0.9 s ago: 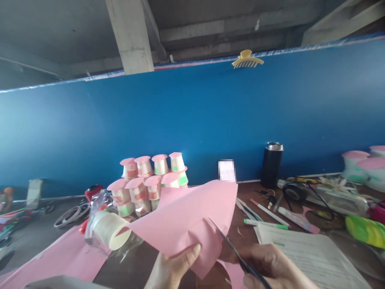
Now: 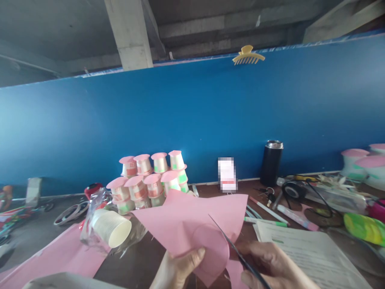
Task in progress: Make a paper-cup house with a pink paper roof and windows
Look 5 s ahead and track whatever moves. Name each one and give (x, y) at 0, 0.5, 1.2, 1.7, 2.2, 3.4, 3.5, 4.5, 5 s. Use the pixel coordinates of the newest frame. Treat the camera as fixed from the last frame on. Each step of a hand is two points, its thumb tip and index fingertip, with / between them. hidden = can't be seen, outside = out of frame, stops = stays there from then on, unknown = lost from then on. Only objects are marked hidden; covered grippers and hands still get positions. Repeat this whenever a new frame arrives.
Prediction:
dark-handled scissors: (238, 254) (240, 256) (243, 257) (245, 259) (245, 260) (233, 257) stops
left hand: (204, 243)/(208, 228) (203, 244)/(206, 225) (201, 244)/(203, 225) (201, 244)/(203, 224) (202, 244)/(201, 223) (201, 237)/(200, 234) (201, 237)/(200, 233) (201, 237)/(201, 236) (202, 237)/(202, 236)
right hand: (238, 277)/(234, 282) (239, 276)/(243, 288) (240, 274)/outside (241, 276)/outside (241, 276)/(236, 284) unknown

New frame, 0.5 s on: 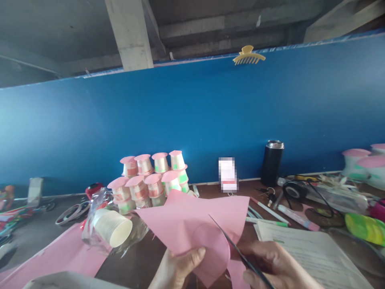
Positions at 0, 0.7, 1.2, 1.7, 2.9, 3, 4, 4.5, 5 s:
dark-handled scissors: (241, 255) (244, 256) (246, 259) (246, 260) (234, 257) (233, 257) (234, 259) stops
left hand: (204, 244)/(207, 225) (202, 243)/(204, 224) (202, 244)/(204, 224) (203, 244)/(202, 223) (201, 237)/(201, 234) (202, 237)/(201, 233) (202, 237)/(201, 236) (203, 237)/(203, 236) (201, 238)/(203, 233)
right hand: (240, 275)/(244, 288) (241, 274)/outside (242, 276)/outside (242, 276)/(237, 284) unknown

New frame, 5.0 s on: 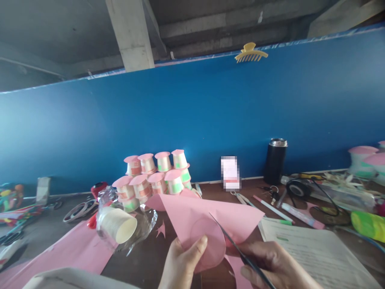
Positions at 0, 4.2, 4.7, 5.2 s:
dark-handled scissors: (241, 254) hidden (233, 258) (234, 256)
left hand: (205, 234)/(207, 230) (206, 234)/(200, 233) (206, 233)/(199, 232) (205, 233)/(202, 228)

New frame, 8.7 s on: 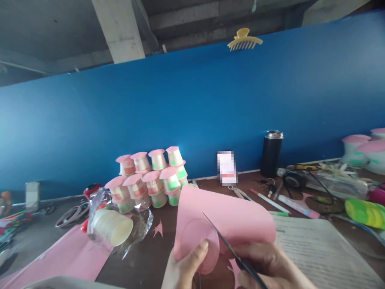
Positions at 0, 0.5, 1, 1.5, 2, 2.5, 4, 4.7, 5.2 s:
dark-handled scissors: hidden (237, 257) (237, 256) (237, 256) (237, 256) (239, 257) (241, 257) (232, 255) (227, 257)
left hand: (205, 237)/(202, 229) (204, 239)/(199, 231) (205, 237)/(201, 234) (210, 243)/(202, 234) (210, 241)/(206, 237) (211, 242)/(206, 231) (210, 242)/(203, 225) (202, 232)/(201, 231) (201, 234)/(199, 231)

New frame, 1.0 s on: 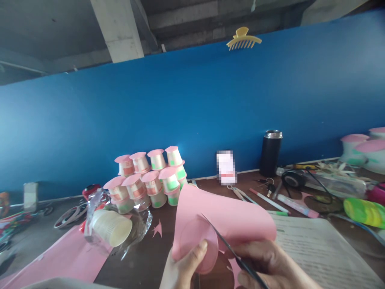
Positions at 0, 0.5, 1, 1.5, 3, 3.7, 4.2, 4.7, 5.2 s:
dark-handled scissors: (236, 256) (236, 256) (236, 256) (238, 257) (240, 257) (231, 255) (226, 257) (229, 258) (230, 258)
left hand: (204, 238)/(201, 234) (209, 243)/(201, 234) (210, 241)/(205, 237) (210, 242)/(206, 231) (209, 243)/(202, 225) (201, 232)/(200, 231) (200, 234)/(198, 231) (202, 233)/(201, 231) (203, 232)/(199, 231)
right hand: (232, 273)/(228, 282) (233, 274)/(217, 260) (234, 278)/(217, 257) (235, 277)/(224, 270) (238, 275)/(234, 283) (225, 270)/(232, 280) (219, 277)/(210, 269) (225, 272)/(227, 283) (225, 275)/(219, 277)

